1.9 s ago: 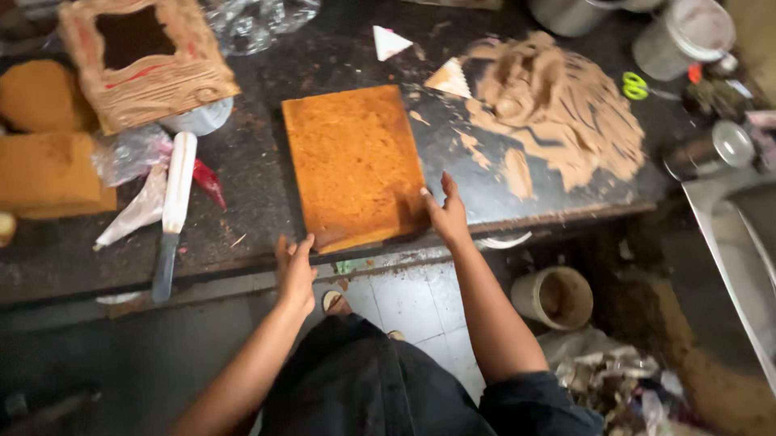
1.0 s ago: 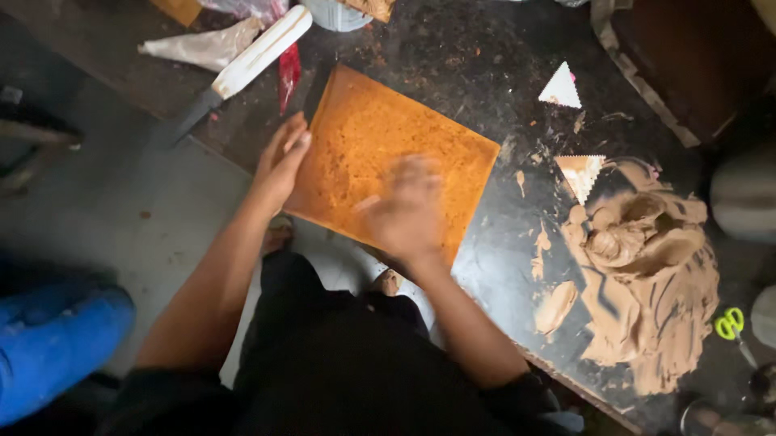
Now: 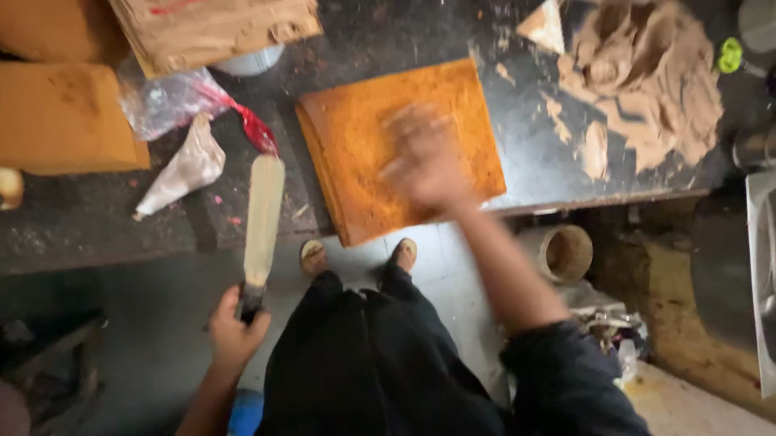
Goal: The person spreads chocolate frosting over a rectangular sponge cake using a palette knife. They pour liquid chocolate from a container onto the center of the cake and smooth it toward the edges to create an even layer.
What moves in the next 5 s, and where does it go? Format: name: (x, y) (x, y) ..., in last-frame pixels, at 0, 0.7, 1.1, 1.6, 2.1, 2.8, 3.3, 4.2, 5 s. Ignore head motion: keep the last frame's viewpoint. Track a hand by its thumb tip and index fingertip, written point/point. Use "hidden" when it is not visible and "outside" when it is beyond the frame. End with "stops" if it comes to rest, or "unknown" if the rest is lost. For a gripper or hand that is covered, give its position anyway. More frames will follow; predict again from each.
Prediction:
black-handled palette knife: (259, 240) (276, 223) (405, 161) (651, 217) (679, 172) (651, 187) (586, 186) (633, 139) (598, 158)
left hand: (262, 308)/(251, 287) (273, 305)/(261, 283) (376, 243)/(356, 218) (499, 186)/(480, 140) (493, 164)/(472, 122) (480, 160)/(461, 116) (490, 155)/(475, 109) (480, 141)/(455, 106) (480, 135)/(457, 95)
right hand: (403, 164)/(411, 117) (295, 262)/(279, 209) (417, 224)/(426, 162) (629, 245)/(646, 220) (665, 201)/(675, 179) (651, 224)/(647, 191) (569, 209)/(569, 183) (623, 168)/(612, 153) (565, 186)/(578, 180)

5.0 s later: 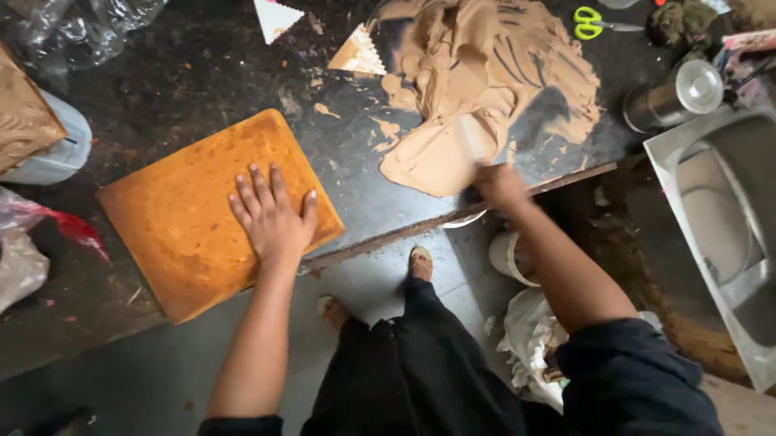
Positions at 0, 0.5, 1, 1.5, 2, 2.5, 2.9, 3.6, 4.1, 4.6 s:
black-handled palette knife: (481, 163) (540, 126) (495, 174) (448, 170) (526, 145) (537, 141) (592, 129) (432, 225) (527, 147) (432, 163)
frosting-smeared triangular scraper: (358, 53) (358, 53) (358, 53) (358, 53) (358, 53) (347, 46) (351, 26) (366, 34) stops
left hand: (313, 197)/(272, 168) (324, 202)/(283, 176) (323, 208)/(284, 183) (327, 202)/(284, 176) (325, 199)/(285, 171) (357, 91)/(359, 68) (352, 80)/(325, 46) (327, 183)/(293, 158) (332, 179)/(298, 153) (328, 194)/(297, 170)
right hand: (468, 197)/(485, 184) (532, 139)/(529, 130) (518, 167)/(516, 154) (470, 170)/(467, 161) (526, 141)/(530, 162) (542, 164)/(539, 152) (591, 158)/(580, 137) (436, 218)/(442, 184) (526, 176)/(513, 150) (435, 181)/(427, 157)

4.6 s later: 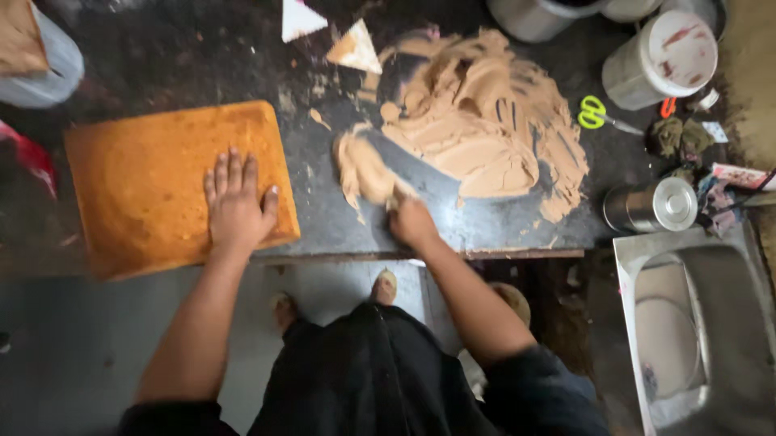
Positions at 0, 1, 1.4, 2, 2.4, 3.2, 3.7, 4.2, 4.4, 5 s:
black-handled palette knife: (394, 194) (440, 219) (378, 208) (465, 220) (385, 233) (352, 206) (478, 247) (393, 251) (356, 243) (231, 203)
left hand: (273, 189)/(250, 155) (292, 244)/(289, 215) (285, 253)/(277, 223) (329, 255)/(320, 227) (335, 266)/(319, 234) (303, 268)/(298, 283) (382, 301)/(384, 260) (256, 291)/(252, 271) (179, 277)/(178, 258) (44, 237)/(66, 222)
right hand: (392, 212)/(392, 187) (430, 236)/(436, 234) (381, 220)/(384, 208) (474, 235)/(463, 218) (402, 253)/(395, 238) (445, 228)/(445, 219) (478, 262)/(481, 250) (394, 254)/(390, 238) (358, 254)/(357, 225) (229, 228)/(242, 228)

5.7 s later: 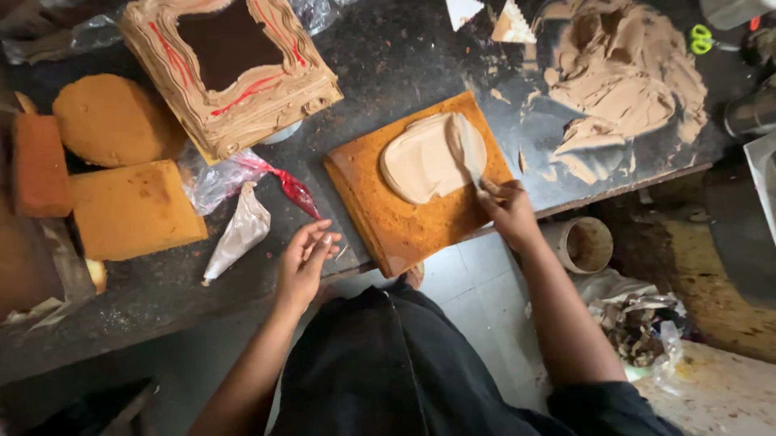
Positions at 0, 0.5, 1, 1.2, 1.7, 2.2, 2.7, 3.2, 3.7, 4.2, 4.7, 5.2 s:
black-handled palette knife: (478, 179) (476, 176) (436, 196) (464, 187) (548, 221) (615, 195) (543, 162) (614, 187) (649, 177) (611, 157) (598, 144) (597, 183)
left hand: (326, 238)/(329, 224) (324, 238)/(328, 224) (330, 237)/(334, 223) (333, 237)/(337, 225) (464, 233)/(462, 214) (560, 230)/(553, 212) (546, 208)/(537, 191) (518, 208)/(511, 193) (546, 219)/(536, 209) (556, 209)/(548, 199) (534, 215)/(531, 205) (535, 214)/(531, 202)
right hand: (481, 194)/(485, 186) (463, 207)/(466, 205) (443, 226)/(440, 213) (467, 215)/(466, 205) (544, 251)/(542, 211) (618, 226)/(612, 206) (547, 178)/(549, 175) (624, 202)/(612, 183) (661, 183)/(656, 161) (630, 172)/(622, 167) (597, 158)/(600, 148) (603, 188)/(593, 169)

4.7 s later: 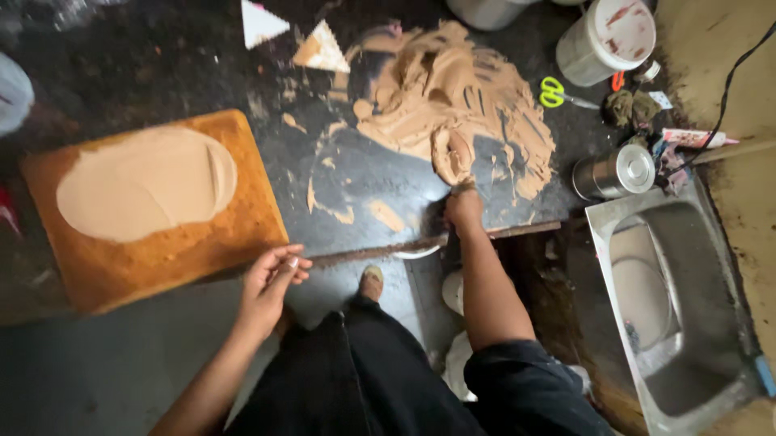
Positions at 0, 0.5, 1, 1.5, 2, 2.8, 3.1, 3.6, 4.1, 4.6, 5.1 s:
black-handled palette knife: (461, 182) (434, 225) (484, 216) (382, 243) (447, 210) (430, 206) (455, 212) (380, 252) (240, 247) (264, 237) (190, 285)
left hand: (294, 262)/(301, 249) (291, 261)/(299, 246) (295, 267)/(303, 252) (290, 272)/(299, 258) (260, 280)/(274, 268) (272, 298)/(282, 285) (265, 299)/(275, 288) (208, 310)/(220, 294) (87, 304)/(110, 288) (16, 293)/(50, 279) (8, 280)/(44, 269)
right hand: (458, 197)/(465, 185) (436, 232)/(433, 210) (500, 245)/(489, 218) (384, 253)/(390, 234) (456, 224)/(457, 214) (440, 218)/(439, 205) (450, 219)/(451, 215) (383, 262)/(378, 244) (245, 272)/(258, 269) (264, 267)/(274, 264) (193, 308)/(207, 311)

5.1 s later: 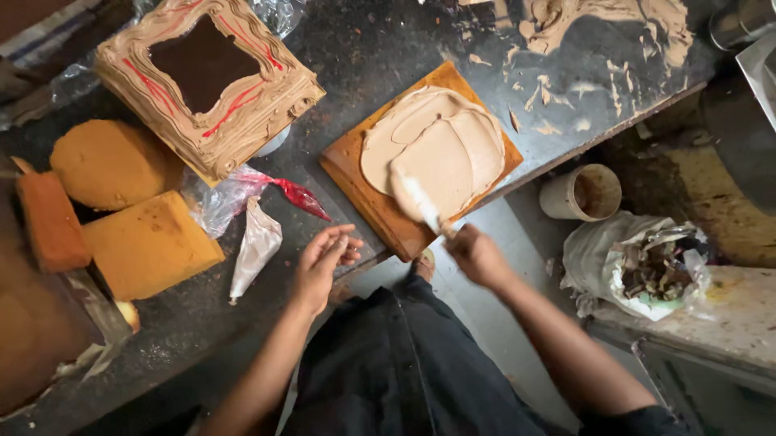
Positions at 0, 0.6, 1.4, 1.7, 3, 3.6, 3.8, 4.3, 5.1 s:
rectangular sponge cake: (421, 160) (425, 162) (427, 146) (427, 146) (437, 137) (442, 149) stops
black-handled palette knife: (436, 222) (520, 174) (502, 175) (511, 162) (504, 45) (498, 198) (492, 174) (506, 128) (493, 145)
left hand: (343, 237)/(352, 227) (342, 136)/(334, 133) (401, 234)/(412, 234) (400, 234)/(409, 232) (367, 215)/(355, 217) (392, 239)/(383, 232) (385, 239)/(377, 229) (375, 252)/(368, 244) (379, 244)/(376, 236)
right hand: (449, 238)/(456, 239) (501, 186)/(505, 176) (526, 188)/(529, 182) (526, 183)/(527, 178) (500, 76)/(496, 76) (517, 216)/(515, 204) (510, 191)/(514, 187) (517, 149)/(521, 144) (514, 166)/(522, 162)

